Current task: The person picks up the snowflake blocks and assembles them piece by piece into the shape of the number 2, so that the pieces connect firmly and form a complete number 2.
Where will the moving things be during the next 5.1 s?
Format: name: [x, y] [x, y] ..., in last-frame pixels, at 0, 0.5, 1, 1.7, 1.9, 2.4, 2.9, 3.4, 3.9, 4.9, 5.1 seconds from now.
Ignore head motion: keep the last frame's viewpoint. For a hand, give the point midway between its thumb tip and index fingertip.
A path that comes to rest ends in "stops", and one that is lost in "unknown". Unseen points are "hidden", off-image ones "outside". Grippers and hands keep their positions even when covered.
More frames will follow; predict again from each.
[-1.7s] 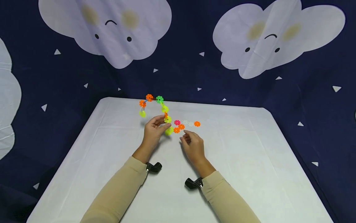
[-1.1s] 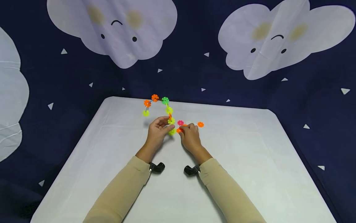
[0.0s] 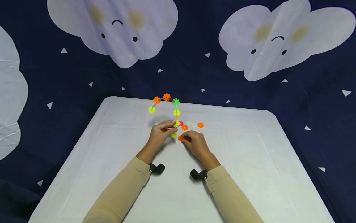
multicolored snowflake block chain: [176, 111] [180, 113] [183, 115] [188, 120] [193, 122] [193, 124] [198, 126] [195, 129] [190, 125] [182, 123] [180, 122]
left hand: [176, 126] [179, 128] [181, 132] [181, 133] [181, 134] [181, 134] [183, 136] [184, 137] [182, 136] stops
right hand: [182, 139] [186, 134] [186, 137] [186, 139] [187, 139] [186, 139] [186, 137] [184, 139] [184, 138] [203, 125] [200, 125]

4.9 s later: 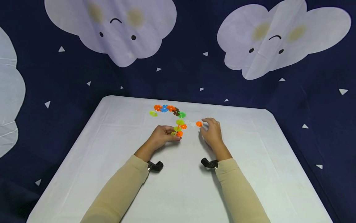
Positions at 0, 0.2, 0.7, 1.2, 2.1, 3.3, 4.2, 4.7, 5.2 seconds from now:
multicolored snowflake block chain: [180, 122] [179, 121] [179, 120] [180, 120] [185, 120] [176, 122] [167, 116] [170, 118] [172, 119]
orange snowflake block: [179, 134] [179, 134] [179, 134] [179, 134] [180, 135] [178, 136] [172, 128] [174, 131] [175, 132]
orange snowflake block: [199, 124] [199, 124] [200, 125] [190, 131] [183, 133] [181, 135] [177, 128] [178, 130] [180, 131]
white snowflake block: [187, 122] [187, 122] [187, 122] [187, 122] [187, 122] [187, 122] [187, 122] [187, 124] [195, 124]
right hand: [201, 124] [199, 124] [199, 125] [190, 130] [185, 134] [183, 135] [187, 121] [187, 124] [192, 125]

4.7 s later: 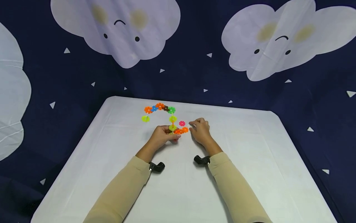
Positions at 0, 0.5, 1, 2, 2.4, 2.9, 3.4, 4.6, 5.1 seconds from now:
multicolored snowflake block chain: [173, 119] [175, 120] [176, 121] [183, 128] [185, 130] [187, 131] [177, 123] [176, 120] [176, 120]
orange snowflake block: [177, 132] [178, 133] [180, 135] [181, 140] [181, 141] [182, 140] [180, 134] [178, 132] [178, 132]
orange snowflake block: [181, 131] [182, 133] [184, 136] [185, 141] [185, 142] [185, 141] [184, 135] [182, 132] [182, 132]
white snowflake block: [190, 126] [198, 126] [192, 135] [190, 142] [190, 144] [189, 144] [189, 135] [187, 132] [187, 132]
left hand: [179, 135] [180, 137] [182, 139] [183, 143] [184, 142] [185, 141] [181, 137] [180, 134] [181, 134]
right hand: [190, 125] [196, 126] [194, 138] [192, 144] [192, 145] [191, 144] [200, 131] [194, 130] [194, 130]

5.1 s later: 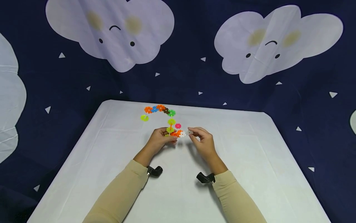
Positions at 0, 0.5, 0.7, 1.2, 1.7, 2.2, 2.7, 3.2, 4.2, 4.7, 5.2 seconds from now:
multicolored snowflake block chain: [171, 122] [165, 125] [163, 129] [162, 128] [161, 129] [155, 123] [155, 123] [160, 125] stops
orange snowflake block: [178, 134] [175, 136] [174, 136] [174, 135] [170, 133] [166, 131] [168, 132] stops
white snowflake block: [183, 134] [180, 135] [180, 136] [180, 135] [179, 137] [171, 130] [171, 129] [174, 133] stops
translucent snowflake block: [189, 132] [184, 133] [184, 134] [183, 133] [181, 135] [175, 126] [175, 126] [179, 131] stops
orange snowflake block: [180, 132] [180, 132] [180, 132] [180, 132] [180, 132] [180, 132] [179, 134] [186, 128] [185, 132] stops
left hand: [176, 136] [178, 136] [178, 137] [178, 135] [177, 136] [170, 129] [169, 129] [173, 133] [174, 135] [175, 136] [174, 132]
right hand: [189, 132] [185, 134] [185, 135] [185, 134] [183, 134] [184, 132] [178, 134] [187, 127] [185, 132] stops

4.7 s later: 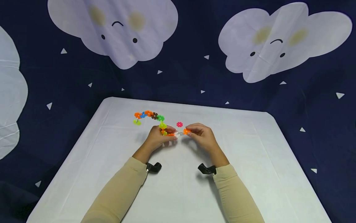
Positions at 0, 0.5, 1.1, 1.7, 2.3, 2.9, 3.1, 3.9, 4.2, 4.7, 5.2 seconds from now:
multicolored snowflake block chain: [163, 125] [161, 125] [157, 123] [159, 124] [160, 125] [162, 125] [162, 125] [159, 123] [153, 120] [154, 121] [161, 124]
orange snowflake block: [172, 134] [171, 133] [167, 130] [169, 130] [171, 133] [171, 134] [172, 134] [169, 130] [164, 125] [165, 126] [171, 132]
white snowflake block: [177, 134] [176, 132] [172, 128] [174, 129] [176, 131] [177, 133] [177, 133] [174, 129] [168, 123] [170, 124] [176, 130]
translucent snowflake block: [182, 133] [181, 131] [176, 126] [178, 128] [180, 130] [180, 132] [181, 132] [179, 127] [172, 120] [173, 121] [179, 129]
orange snowflake block: [186, 131] [186, 129] [180, 123] [182, 125] [184, 128] [185, 130] [185, 131] [183, 124] [176, 116] [177, 118] [184, 126]
pink snowflake block: [180, 125] [180, 125] [185, 124] [189, 124] [191, 126] [191, 128] [191, 129] [187, 121] [179, 113] [181, 115] [189, 125]
neon yellow snowflake block: [171, 135] [171, 135] [171, 135] [171, 135] [171, 135] [171, 135] [171, 135] [171, 135] [171, 135] [172, 133] [195, 131]
left hand: [176, 134] [176, 131] [172, 128] [173, 129] [175, 132] [176, 133] [176, 134] [174, 128] [168, 123] [169, 124] [175, 130]
right hand: [188, 131] [187, 128] [179, 125] [190, 123] [193, 126] [191, 129] [191, 129] [193, 124] [177, 134] [172, 132] [197, 127]

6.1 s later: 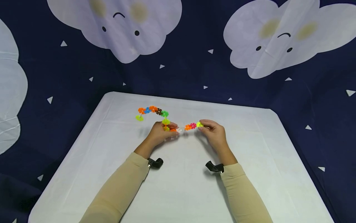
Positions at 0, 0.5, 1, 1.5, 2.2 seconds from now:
multicolored snowflake block chain: [166, 122] [168, 124] [170, 126] [171, 124] [179, 128]
translucent snowflake block: [183, 129] [183, 132] [184, 133] [184, 135] [184, 143]
orange snowflake block: [188, 128] [188, 131] [189, 132] [189, 134] [189, 142]
pink snowflake block: [193, 126] [193, 129] [194, 130] [194, 132] [194, 141]
neon yellow snowflake block: [199, 125] [198, 128] [199, 130] [199, 132] [199, 141]
right hand: [200, 125] [199, 128] [199, 130] [198, 133] [198, 141]

